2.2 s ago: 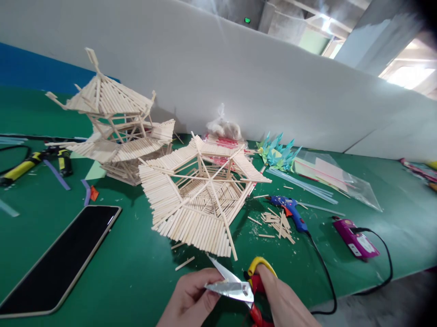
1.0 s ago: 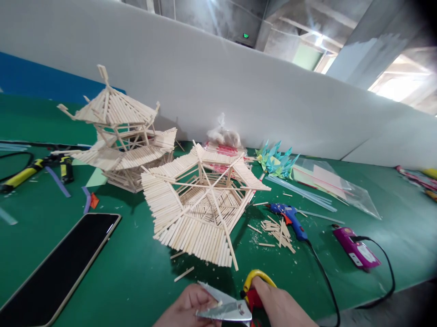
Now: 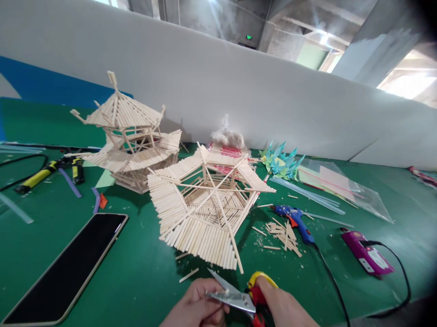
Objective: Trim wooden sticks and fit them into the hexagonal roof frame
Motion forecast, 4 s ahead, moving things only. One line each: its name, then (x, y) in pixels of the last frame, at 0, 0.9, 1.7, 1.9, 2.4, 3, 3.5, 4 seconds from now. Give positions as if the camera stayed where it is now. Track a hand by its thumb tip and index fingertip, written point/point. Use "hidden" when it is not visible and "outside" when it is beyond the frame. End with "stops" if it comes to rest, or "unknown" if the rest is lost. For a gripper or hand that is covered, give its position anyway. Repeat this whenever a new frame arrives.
red and yellow handled scissors: (249, 302) (251, 291) (247, 287) (249, 290) (251, 293) (251, 294) (253, 289) (271, 271)
thin wooden stick: (226, 293) (229, 281) (228, 275) (228, 274) hidden hidden hidden (187, 255)
left hand: (223, 292)/(225, 309) (228, 280)/(231, 296) (228, 277)/(229, 272) (226, 281)/(231, 281) (227, 279)/(231, 292) (229, 277)/(231, 293) (227, 286)/(235, 297) (185, 269)/(189, 264)
right hand: (263, 320)/(251, 298) outside/(255, 293) (253, 323)/(251, 291) (256, 326)/(250, 287) (261, 326)/(256, 299) outside/(257, 307) (262, 314)/(259, 300) (280, 284)/(276, 259)

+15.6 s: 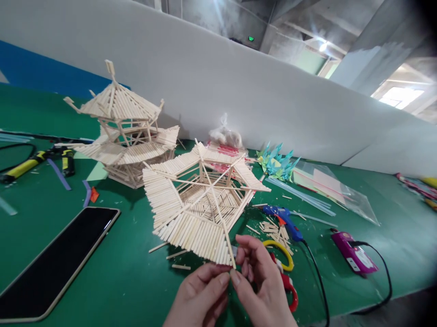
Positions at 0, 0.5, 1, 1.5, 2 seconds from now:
right hand: (232, 269)/(237, 240) (231, 263)/(236, 240) (236, 265)/(239, 240) stops

